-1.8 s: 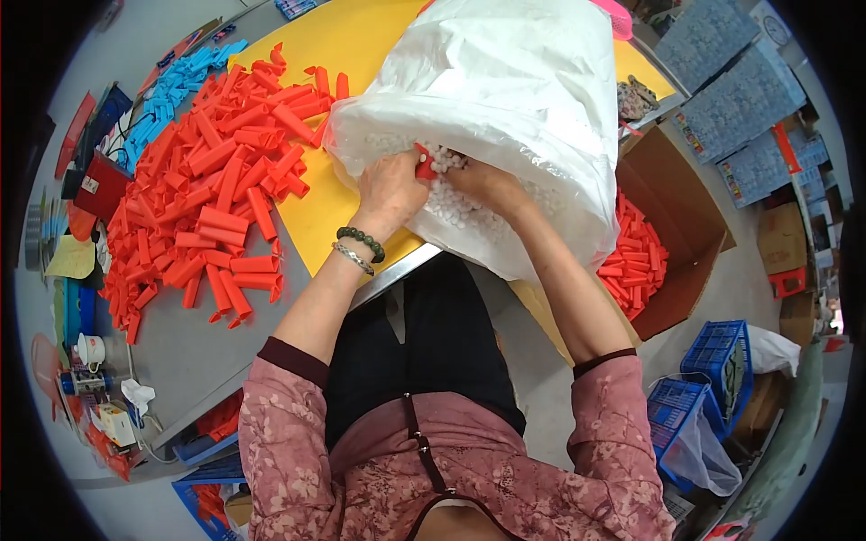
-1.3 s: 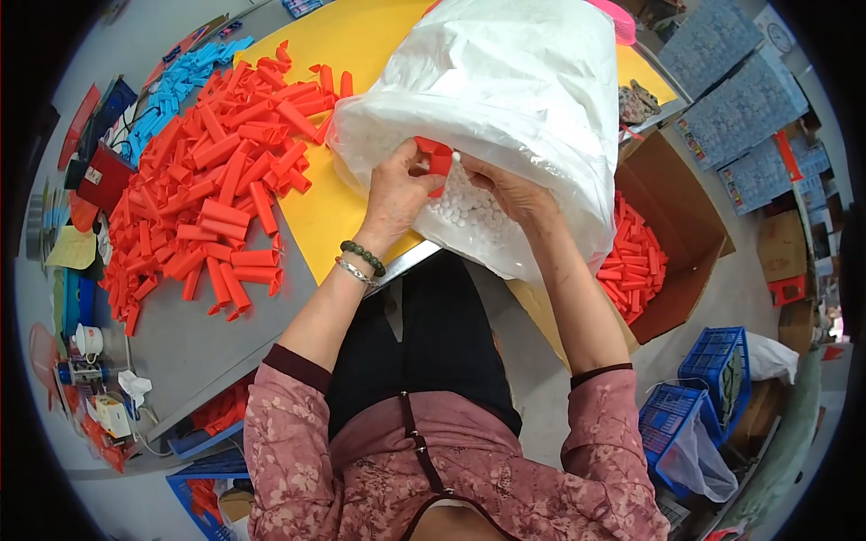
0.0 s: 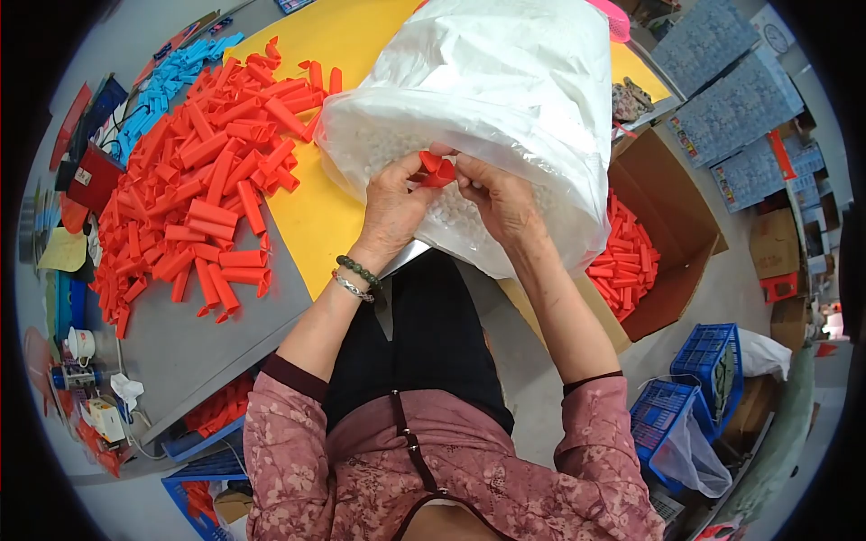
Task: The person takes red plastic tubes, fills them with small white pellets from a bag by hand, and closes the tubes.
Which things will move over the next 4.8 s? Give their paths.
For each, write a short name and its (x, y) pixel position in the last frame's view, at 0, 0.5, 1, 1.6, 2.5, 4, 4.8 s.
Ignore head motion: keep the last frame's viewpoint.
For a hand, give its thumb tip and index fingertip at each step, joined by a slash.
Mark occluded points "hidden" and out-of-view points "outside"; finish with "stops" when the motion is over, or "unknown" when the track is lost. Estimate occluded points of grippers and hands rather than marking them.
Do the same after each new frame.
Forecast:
red plastic tube with hinged cap: (436, 176) (415, 191) (413, 195) (414, 196) (400, 200) (340, 226) (349, 237)
left hand: (435, 190)/(441, 158) (412, 200)/(417, 178) (413, 212)/(405, 188) (415, 213)/(408, 191) (401, 216)/(398, 188) (347, 235)/(340, 207) (362, 246)/(359, 219)
right hand: (461, 160)/(449, 161) (460, 170)/(450, 164) (432, 138)/(428, 130) (424, 151)/(414, 145) (422, 156)/(413, 145) (454, 178)/(450, 175) (444, 174)/(451, 168)

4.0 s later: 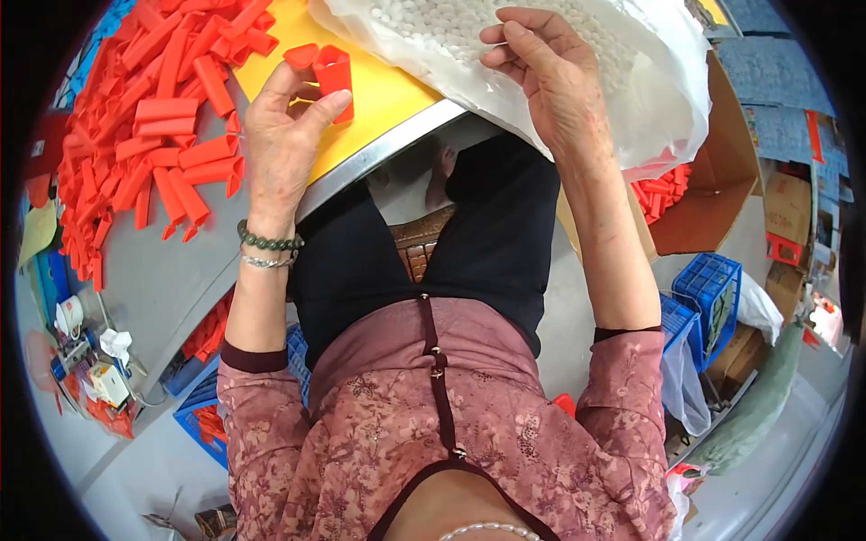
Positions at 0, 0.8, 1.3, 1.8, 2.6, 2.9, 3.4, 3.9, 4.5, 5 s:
red plastic tube with hinged cap: (334, 84) (350, 94) (366, 137) (323, 204) hidden hidden hidden hidden hidden hidden
left hand: (345, 95)/(334, 58) (371, 107)/(366, 66) (364, 139)/(396, 107) (312, 193)/(350, 148) (188, 367)/(186, 361) (197, 337)/(180, 320) (264, 193)/(268, 164) (352, 148)/(366, 115) (465, 118)/(465, 102) (480, 116)/(477, 83)
right hand: (514, 23)/(503, 20) (495, 17)/(503, 13) (383, 132)/(388, 65) (354, 197)/(335, 167) (321, 262)/(301, 251) (331, 273)/(311, 266) (403, 204)/(389, 186) (433, 206)/(425, 194) (665, 247)/(658, 230) (668, 277)/(667, 263)

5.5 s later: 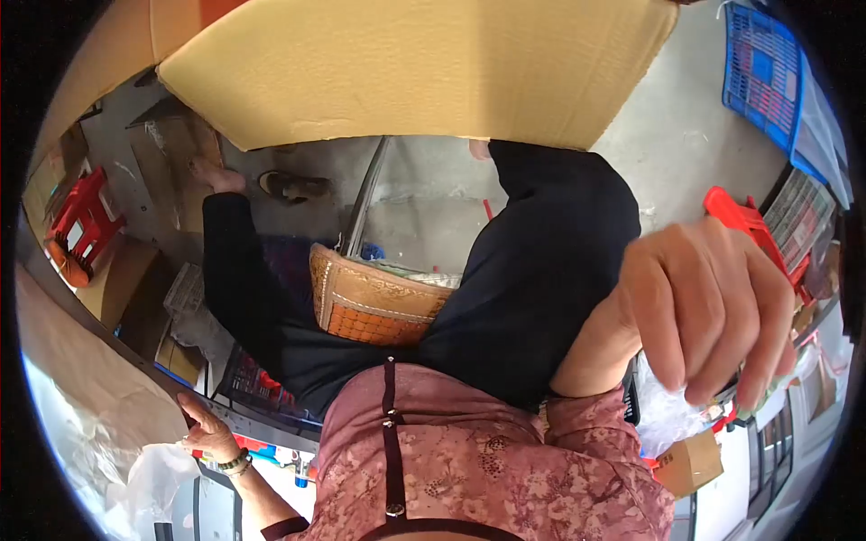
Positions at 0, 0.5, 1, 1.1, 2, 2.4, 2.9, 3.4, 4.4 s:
left hand: (188, 396)/(182, 396) (182, 395)/(178, 397) (183, 393)/(156, 396) (179, 392)/(160, 393) (176, 410)/(166, 414) (177, 398)/(173, 414) (179, 397)/(173, 413) (178, 389)/(173, 409) (172, 379)/(167, 401)
right hand: (790, 370)/(744, 397) (765, 388)/(710, 397) (719, 184)/(650, 167) (704, 171)/(631, 137) (440, 520)/(396, 485) (328, 486)/(307, 465) (283, 454)/(279, 442) (292, 415)/(292, 402) (303, 443)/(310, 427)

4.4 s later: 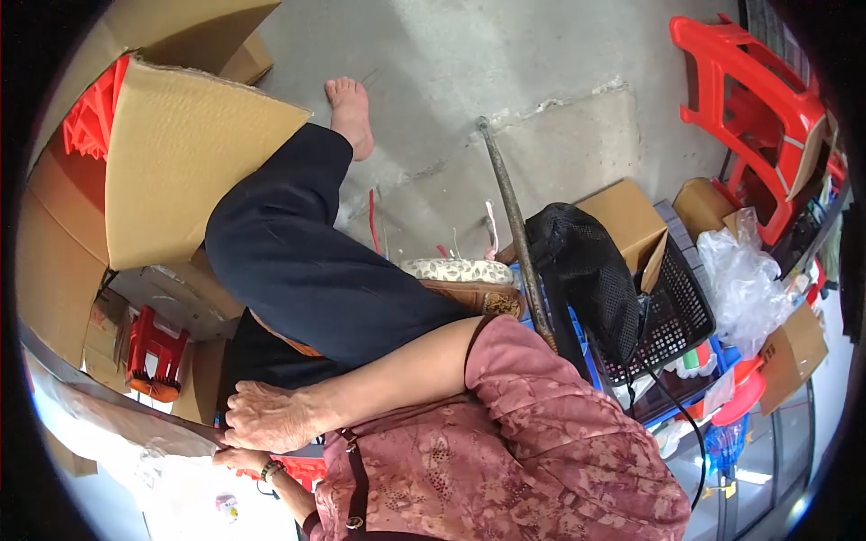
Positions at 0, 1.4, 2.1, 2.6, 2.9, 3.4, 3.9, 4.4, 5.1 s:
left hand: (218, 430)/(224, 446) (215, 433)/(216, 442) (215, 438)/(211, 448) (215, 441)/(209, 449) (216, 442)/(208, 449) (282, 484)/(274, 483) (345, 460)/(342, 463) stops
right hand: (251, 446)/(255, 435) (266, 396)/(263, 389) (273, 387)/(271, 380) (257, 372)/(255, 364) (243, 374)/(244, 364) (249, 431)/(248, 421) (280, 481)/(275, 474) (270, 460)/(262, 447) (272, 461)/(264, 450)

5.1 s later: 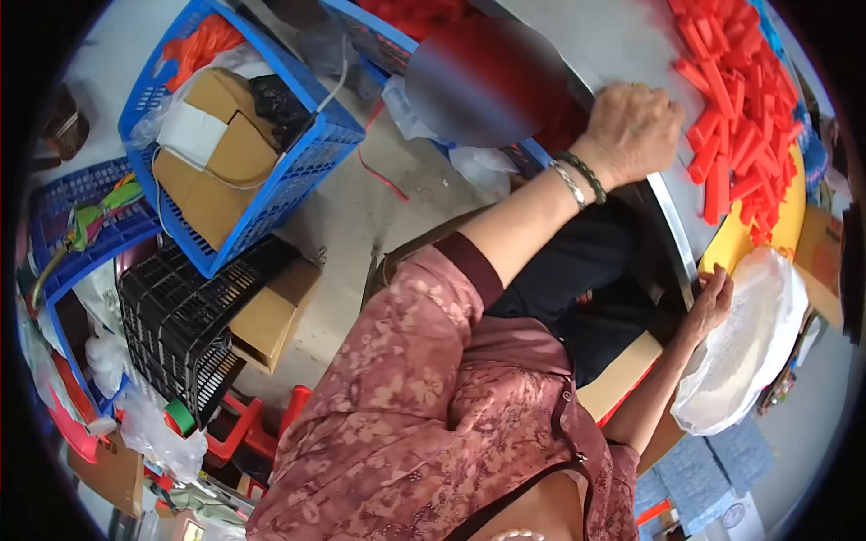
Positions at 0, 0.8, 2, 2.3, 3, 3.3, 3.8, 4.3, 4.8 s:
red plastic tube with hinged cap: (713, 192) (713, 192) (713, 192) (713, 192) (713, 192) (719, 205) (736, 338) (730, 312) (739, 329)
left hand: (667, 125)/(661, 126) (663, 120)/(655, 123) (666, 122)/(665, 128) (666, 126)/(673, 125) (715, 218)/(731, 218) (721, 221)/(733, 216) (736, 358)/(738, 345) (732, 322)/(735, 315) (736, 341)/(742, 331)
right hand: (721, 269)/(713, 267) (724, 269)/(715, 270) (722, 270)/(713, 270) (719, 276)/(711, 275) (713, 301)/(719, 298) (725, 374)/(731, 373) (717, 367)/(735, 367) (726, 348)/(740, 343) (737, 349)/(737, 340)

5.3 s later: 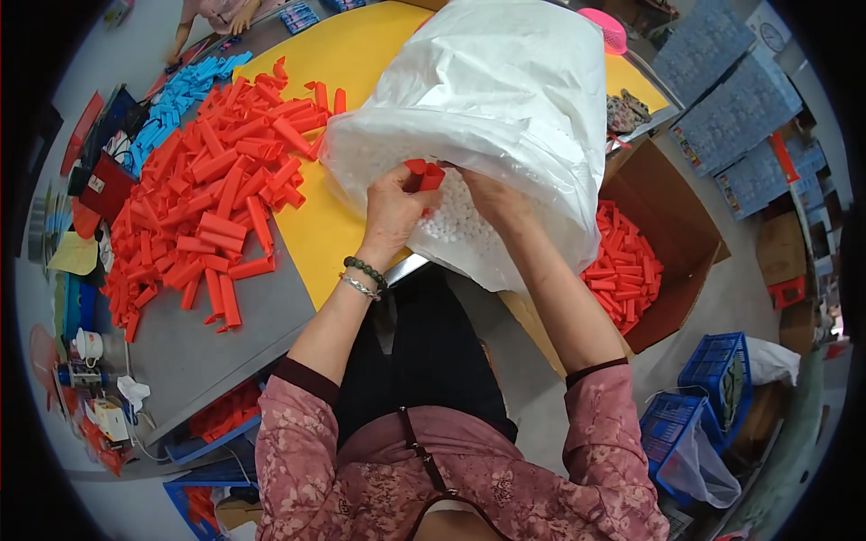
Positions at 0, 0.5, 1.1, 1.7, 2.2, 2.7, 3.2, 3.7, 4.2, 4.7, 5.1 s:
red plastic tube with hinged cap: (430, 183) (436, 179) (436, 184) (428, 190) (426, 190) (421, 195) (391, 227) (385, 246) (356, 285) (346, 302) (281, 398)
left hand: (438, 196)/(436, 178) (440, 192)/(435, 178) (440, 197)/(439, 178) (437, 202)/(436, 183) (434, 202)/(435, 179) (430, 204)/(431, 178) (398, 236)/(401, 217) (389, 262)/(395, 234) (352, 279)/(375, 260) (341, 296)/(343, 282) (262, 393)/(272, 378)
right hand: (453, 155)/(451, 150) (456, 156)/(455, 148) (448, 174)/(447, 160) (439, 181)/(433, 167) (438, 183)/(435, 170) (448, 175)/(434, 171) (457, 178)/(449, 171) (379, 261)/(380, 221) (369, 277)/(359, 261) (354, 290)/(341, 273) (342, 333)/(318, 306)

